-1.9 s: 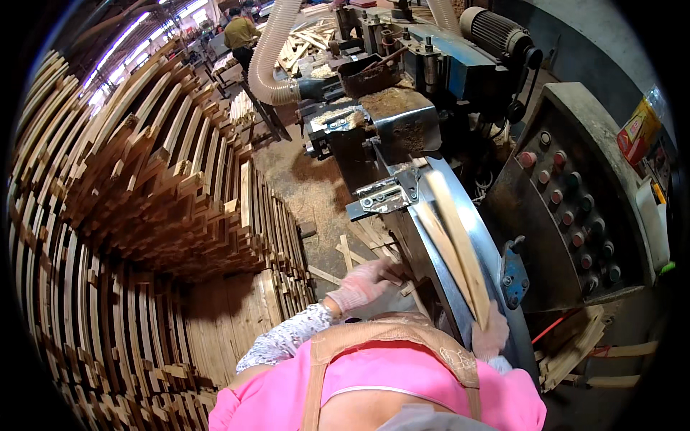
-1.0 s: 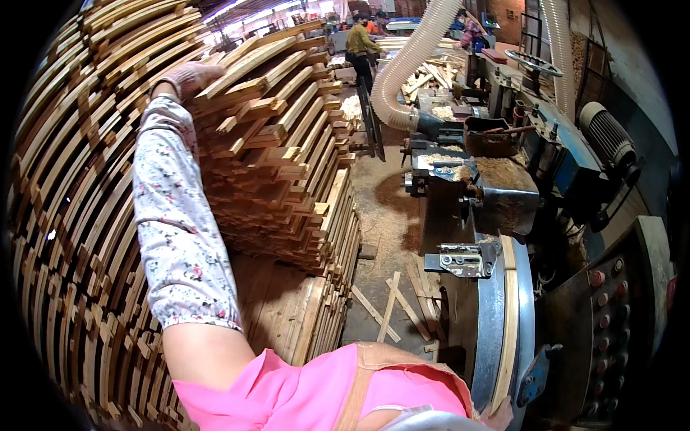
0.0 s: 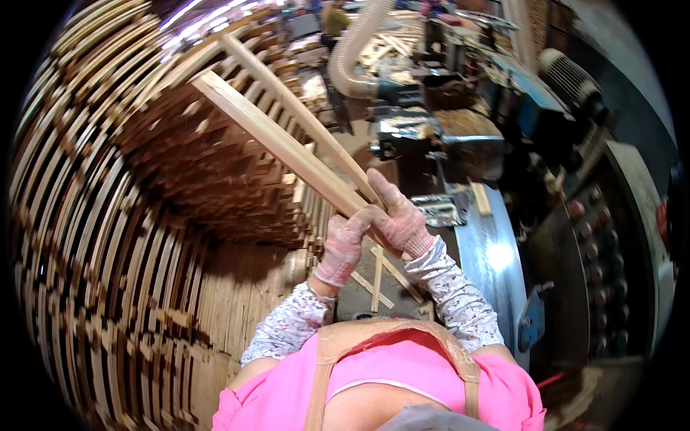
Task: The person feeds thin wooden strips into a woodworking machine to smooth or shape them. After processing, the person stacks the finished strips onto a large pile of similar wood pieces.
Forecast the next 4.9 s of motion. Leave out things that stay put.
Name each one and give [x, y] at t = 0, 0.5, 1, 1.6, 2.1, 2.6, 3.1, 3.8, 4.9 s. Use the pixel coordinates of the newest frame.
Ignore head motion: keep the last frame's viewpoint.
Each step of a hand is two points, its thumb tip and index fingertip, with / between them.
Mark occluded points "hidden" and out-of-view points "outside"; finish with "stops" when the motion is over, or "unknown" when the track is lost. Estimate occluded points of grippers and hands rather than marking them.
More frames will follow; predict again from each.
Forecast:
pale wooden strip: [305, 116] [494, 261] [475, 205] hidden hidden hidden hidden hidden hidden
pale wooden strip: [282, 145] [372, 176] [415, 130] [501, 240] [455, 220] hidden hidden hidden hidden
pale wooden strip: hidden hidden hidden [158, 76] [328, 95] [497, 278] [490, 229] hidden hidden
pale wooden strip: hidden hidden hidden hidden hidden [204, 57] [182, 110] [477, 240] [497, 271]
left hand: [369, 220]/[373, 217] [404, 243]/[404, 239] [298, 140]/[282, 109] [129, 89]/[124, 96] [314, 210]/[316, 168] [174, 103]/[173, 78] [200, 175]/[184, 170] [403, 287]/[403, 267] [126, 104]/[121, 103]
right hand: [376, 210]/[382, 177] [494, 325]/[503, 318] [441, 230]/[440, 222] [503, 287]/[509, 287] [372, 168]/[372, 144] [499, 340]/[508, 325] [463, 238]/[465, 229] [475, 330]/[497, 310] [496, 342]/[514, 329]

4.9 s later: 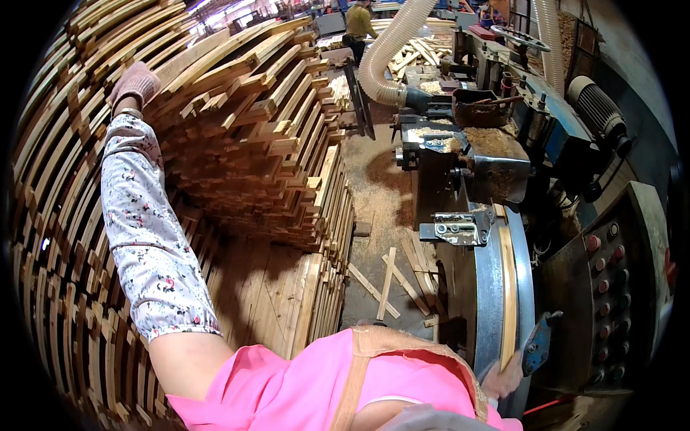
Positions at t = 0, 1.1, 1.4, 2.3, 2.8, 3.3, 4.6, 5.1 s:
pale wooden strip: [185, 60] [518, 294] [519, 207] [505, 249] [508, 232] hidden hidden hidden
pale wooden strip: hidden hidden hidden [214, 47] [445, 153] [516, 263] [507, 233] [509, 217]
pale wooden strip: hidden hidden hidden hidden hidden hidden [240, 72] [493, 256]
left hand: [146, 85]/[141, 83] [439, 307]/[436, 297] [411, 198]/[408, 173] [176, 99]/[172, 87] [438, 299]/[437, 271] [402, 294]/[406, 273] [221, 142]/[234, 137] [431, 320]/[440, 298]
right hand: [500, 363]/[519, 351] [497, 370]/[511, 358] [509, 279]/[521, 271] [502, 303]/[512, 291] [430, 261]/[451, 232] [501, 342]/[519, 328] [495, 263]/[505, 252] [479, 343]/[500, 326]

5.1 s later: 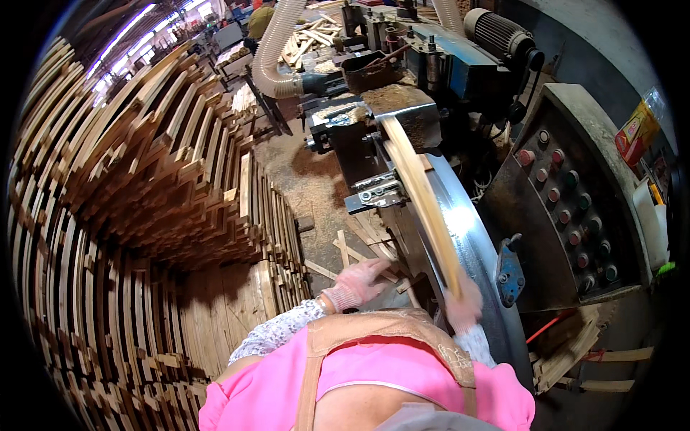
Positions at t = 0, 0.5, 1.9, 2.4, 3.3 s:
pale wooden strip: [425, 205] [430, 135] [425, 180] hidden hidden
pale wooden strip: hidden hidden [346, 114] [455, 244] [459, 239]
left hand: [384, 286]/[386, 263] [301, 219]/[294, 195] [360, 239]/[346, 213] [359, 294]/[358, 275] [214, 182]/[197, 160]
right hand: [445, 292]/[459, 268] [447, 220]/[460, 205] [355, 223]/[373, 186] [475, 312]/[491, 291] [478, 310]/[484, 299]

